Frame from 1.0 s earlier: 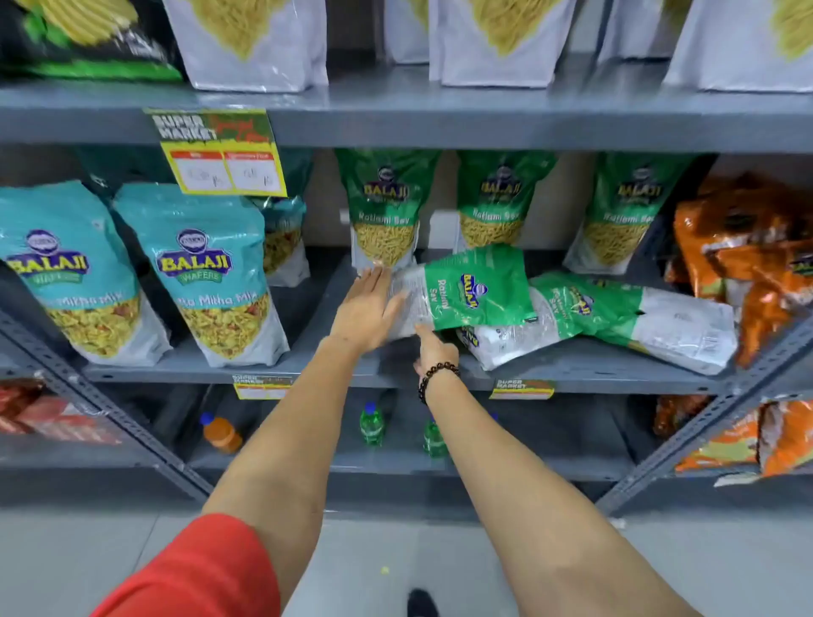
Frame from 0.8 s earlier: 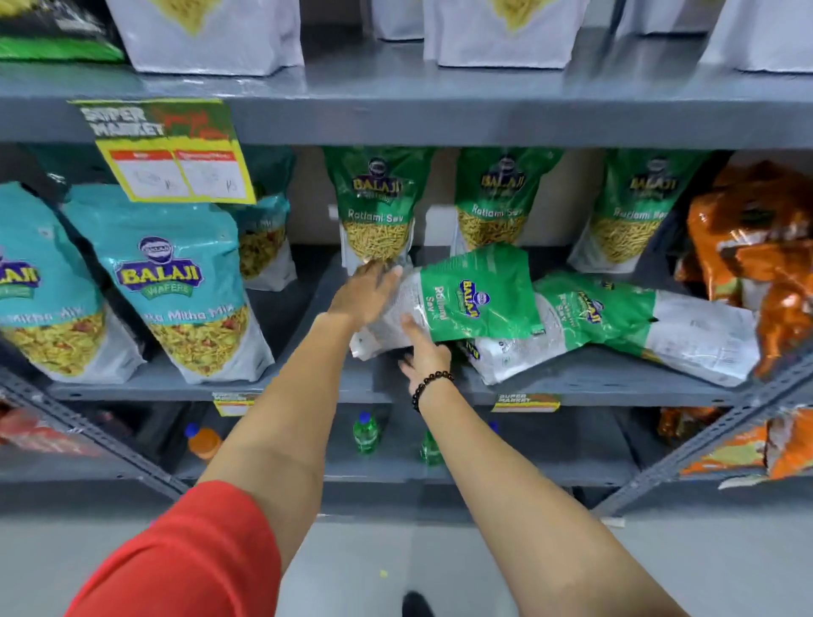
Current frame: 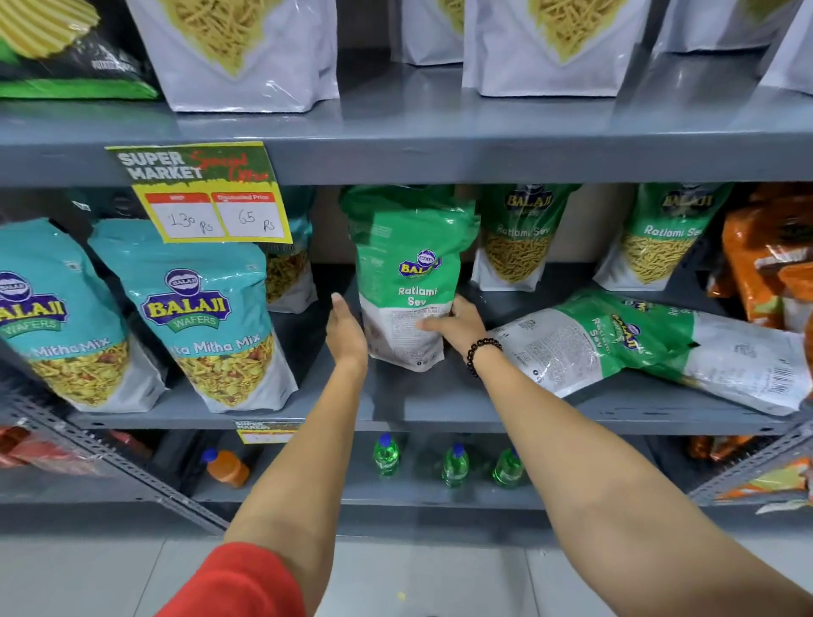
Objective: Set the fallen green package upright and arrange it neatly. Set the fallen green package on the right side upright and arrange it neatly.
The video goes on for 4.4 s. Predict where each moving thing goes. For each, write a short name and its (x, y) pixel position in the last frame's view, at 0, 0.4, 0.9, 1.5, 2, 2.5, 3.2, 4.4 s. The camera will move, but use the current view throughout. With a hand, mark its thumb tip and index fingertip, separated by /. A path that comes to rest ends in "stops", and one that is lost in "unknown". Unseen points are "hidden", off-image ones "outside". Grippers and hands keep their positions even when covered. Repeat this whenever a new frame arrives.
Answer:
green Balaji Ratlami Sev pouch: (409, 277) (388, 281) (393, 296) (386, 302) (384, 317) (378, 326) stops
green Balaji Ratlami Sev pouch: (587, 341) (587, 341) (587, 341) (587, 341) (587, 341) (587, 341) (576, 346) (557, 300)
left hand: (336, 294)/(344, 304) (314, 276)/(329, 298) (346, 303)/(350, 314) (381, 349)/(351, 324) (377, 367)/(347, 339) (384, 337)/(337, 337) (563, 304)/(532, 306) (478, 287)/(494, 305)
right hand: (414, 328)/(427, 309) (431, 337)/(437, 330) (390, 353)/(425, 318) (390, 351)/(412, 324) (388, 368)/(409, 340) (458, 328)/(484, 320) (581, 334)/(579, 360) (538, 352)/(586, 319)

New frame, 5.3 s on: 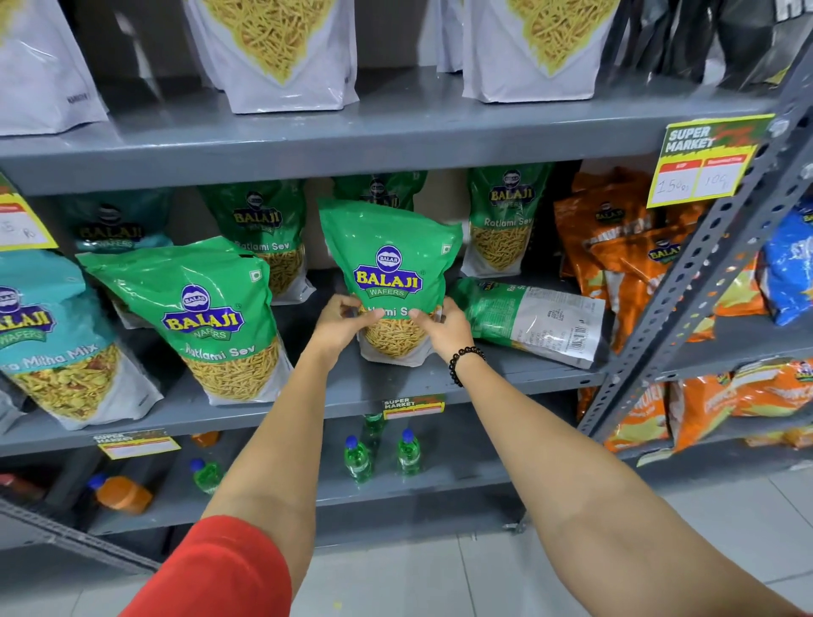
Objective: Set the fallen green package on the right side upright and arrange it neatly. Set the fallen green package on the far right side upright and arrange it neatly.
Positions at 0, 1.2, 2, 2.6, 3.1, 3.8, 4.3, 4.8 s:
green Balaji Ratlami Sev pouch: (390, 282) (387, 301) stops
green Balaji Ratlami Sev pouch: (531, 321) (528, 319) (517, 283) (516, 253) (526, 257) (538, 259) (556, 281) (564, 290)
left hand: (382, 315)/(360, 307) (497, 306)/(477, 324) (462, 256)/(458, 272) (469, 244)/(472, 261) (485, 264)/(489, 294) (540, 290)/(510, 268) (564, 310)/(523, 291) (574, 322)/(524, 300)
right hand: (411, 314)/(425, 306) (520, 295)/(546, 281) (556, 268)/(545, 263) (551, 297)/(544, 287) (531, 303)/(540, 286) (555, 284)/(561, 274) (578, 292)/(570, 286) (589, 301)/(585, 294)

